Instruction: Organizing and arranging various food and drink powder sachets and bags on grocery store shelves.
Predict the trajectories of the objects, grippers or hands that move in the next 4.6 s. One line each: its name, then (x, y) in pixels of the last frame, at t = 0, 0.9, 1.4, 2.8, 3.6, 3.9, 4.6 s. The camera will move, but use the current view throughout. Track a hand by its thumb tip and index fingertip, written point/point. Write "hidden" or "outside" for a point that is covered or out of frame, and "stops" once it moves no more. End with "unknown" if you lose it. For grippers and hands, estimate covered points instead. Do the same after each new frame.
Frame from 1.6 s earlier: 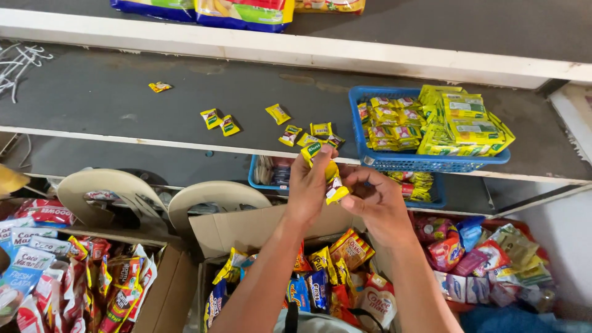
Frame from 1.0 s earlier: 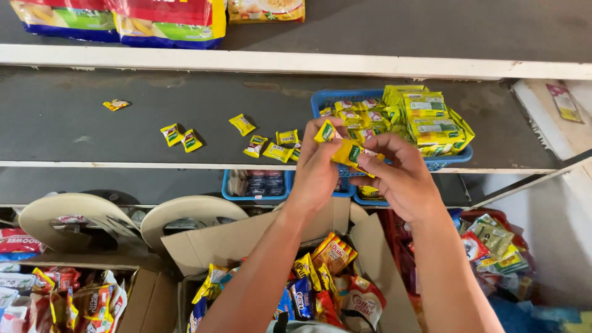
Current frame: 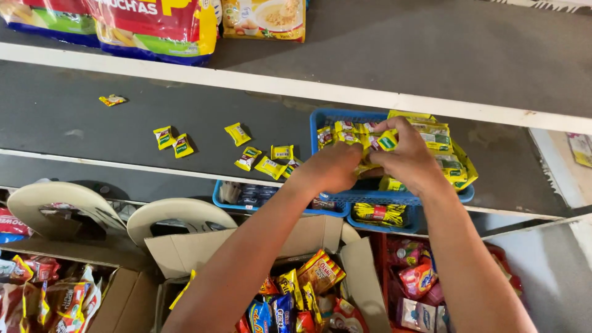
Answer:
small yellow Knorr sachet: (164, 137) (164, 137) (164, 137) (164, 137) (149, 132) (150, 136) (163, 147)
small yellow Knorr sachet: (182, 146) (182, 146) (182, 146) (182, 146) (154, 145) (161, 147) (179, 152)
small yellow Knorr sachet: (248, 158) (248, 158) (248, 158) (226, 152) (200, 150) (200, 151) (224, 142)
left hand: (349, 176)/(355, 160) (340, 177)/(347, 173) (341, 165)/(350, 156) (166, 136)/(165, 128) (158, 133)/(160, 132) (160, 137)/(156, 125) (176, 151)/(177, 143)
right hand: (375, 155)/(379, 133) (377, 177)/(376, 172) (378, 187)/(381, 171) (215, 171)/(225, 148) (181, 150)/(193, 130) (176, 167)/(188, 149) (218, 143)/(195, 136)

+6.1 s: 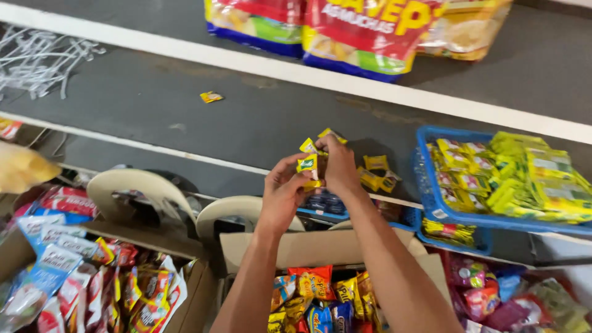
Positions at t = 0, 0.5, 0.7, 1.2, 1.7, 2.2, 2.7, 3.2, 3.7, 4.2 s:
small yellow Knorr sachet: (309, 167) (439, 196) (484, 210) (490, 205) (451, 169) hidden hidden hidden hidden hidden
small yellow Knorr sachet: (314, 178) (372, 185) (397, 188) (466, 196) (432, 163) hidden hidden hidden hidden hidden
small yellow Knorr sachet: (310, 147) (483, 194) (517, 211) (539, 215) (561, 200) (496, 171) (473, 176) hidden hidden hidden
left hand: (308, 175)/(310, 156) (441, 203)/(443, 177) (489, 216)/(492, 193) (496, 210)/(493, 192) (457, 176)/(453, 157) (445, 182)/(457, 171) (435, 158)/(450, 151) (429, 175)/(432, 174) (429, 182)/(436, 177) (452, 160)/(451, 158)
right hand: (317, 160)/(318, 150) (483, 207)/(483, 196) (520, 222)/(521, 210) (561, 223)/(541, 210) (564, 208)/(574, 204) (502, 167)/(511, 160) (482, 167)/(480, 160) (473, 172)/(464, 164) (472, 184)/(469, 175) (468, 176)/(463, 170)

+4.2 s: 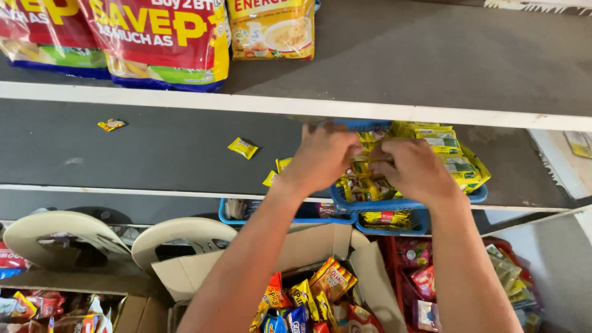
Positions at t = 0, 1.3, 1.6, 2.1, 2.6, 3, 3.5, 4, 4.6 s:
small yellow Knorr sachet: (271, 179) (275, 164) (280, 172) (331, 173) (371, 174) hidden hidden hidden hidden
small yellow Knorr sachet: hidden (289, 166) (298, 173) (381, 182) (427, 160) (396, 175) hidden hidden hidden
small yellow Knorr sachet: (243, 147) (243, 147) (243, 147) (243, 147) (243, 147) (243, 147) (243, 147) (243, 147) (278, 146)
small yellow Knorr sachet: (283, 165) (283, 165) (283, 165) (283, 165) (283, 165) (283, 165) (283, 165) (283, 165) (270, 162)
left hand: (357, 155)/(356, 152) (264, 169)/(268, 168) (265, 170)/(278, 172) (316, 186)/(329, 176) (378, 164)/(386, 164) (362, 170)/(370, 162) (300, 162)/(301, 160) (240, 155)/(240, 134) (259, 152)/(251, 156)
right hand: (379, 167)/(375, 161) (288, 175)/(301, 160) (296, 184)/(303, 164) (385, 187)/(397, 175) (434, 160)/(441, 137) (404, 171)/(407, 165) (390, 182)/(389, 184) (310, 158)/(299, 150) (274, 177)/(269, 156)

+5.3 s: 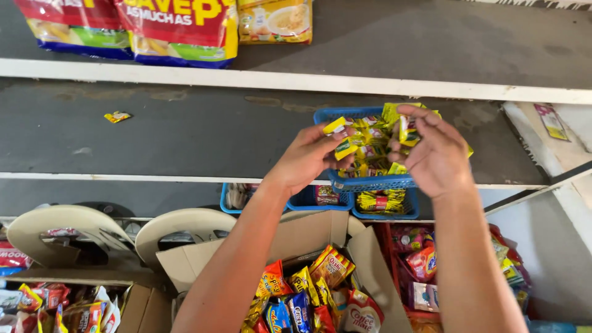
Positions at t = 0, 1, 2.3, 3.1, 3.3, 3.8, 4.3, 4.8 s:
blue plastic basket of yellow sachets: (390, 146) (390, 146) (393, 183) (399, 203) (399, 208) (445, 268) (456, 263) (459, 221)
left hand: (342, 133)/(353, 132) (351, 149)/(345, 145) (348, 199)/(318, 187) (365, 256)/(355, 202) (367, 268)/(364, 226) outside/(408, 284) (429, 304)/(428, 263) (438, 245)/(439, 223)
right hand: (419, 120)/(403, 110) (382, 145)/(377, 137) (424, 231)/(423, 200) (455, 251)/(455, 233) (447, 265)/(458, 242) outside/(506, 317) (499, 321)/(507, 302) (492, 258)/(481, 245)

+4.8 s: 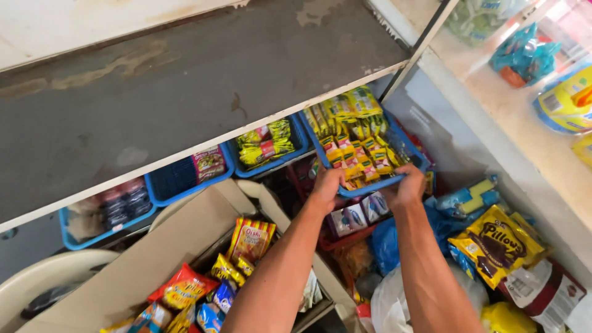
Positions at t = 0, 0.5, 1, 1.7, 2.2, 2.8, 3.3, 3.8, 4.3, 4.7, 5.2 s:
blue plastic basket of yellow sachets: (359, 141) (341, 127) (333, 119) (325, 115) (330, 137) stops
left hand: (344, 176)/(341, 151) (329, 166)/(324, 157) (324, 159)/(319, 151) (272, 159)/(277, 163) (317, 162)/(313, 151) (191, 298)/(207, 288) outside outside outside outside unknown
right hand: (400, 166)/(388, 156) (372, 146)/(364, 148) (359, 143)/(360, 136) (330, 129)/(328, 129) (322, 148)/(312, 152) outside/(136, 278) outside outside outside outside unknown

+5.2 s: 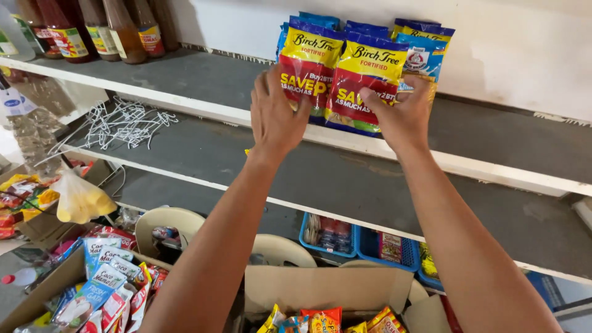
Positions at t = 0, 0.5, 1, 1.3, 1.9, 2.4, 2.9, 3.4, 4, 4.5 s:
Birch Tree milk powder bag: (308, 72) (305, 64) (307, 68) (307, 67) (309, 66) (303, 74) (296, 67) (274, 67) (181, 54) (201, 55)
Birch Tree milk powder bag: (366, 83) (363, 78) (366, 81) (365, 79) (386, 92) stops
left hand: (306, 99)/(278, 63) (320, 103)/(274, 82) (320, 105)/(272, 81) (314, 106)/(274, 84) (297, 111)/(278, 82) (281, 105)/(275, 79) (274, 81)/(273, 82) (259, 101)/(248, 83) (155, 80)/(155, 63) (180, 83)/(179, 63)
right hand: (362, 96)/(405, 80) (335, 105)/(400, 80) (338, 105)/(402, 81) (338, 106)/(398, 80) (297, 105)/(308, 87) (295, 117)/(315, 98) (289, 102)/(317, 90) (261, 101)/(280, 93) (178, 92)/(211, 72) (200, 83)/(225, 72)

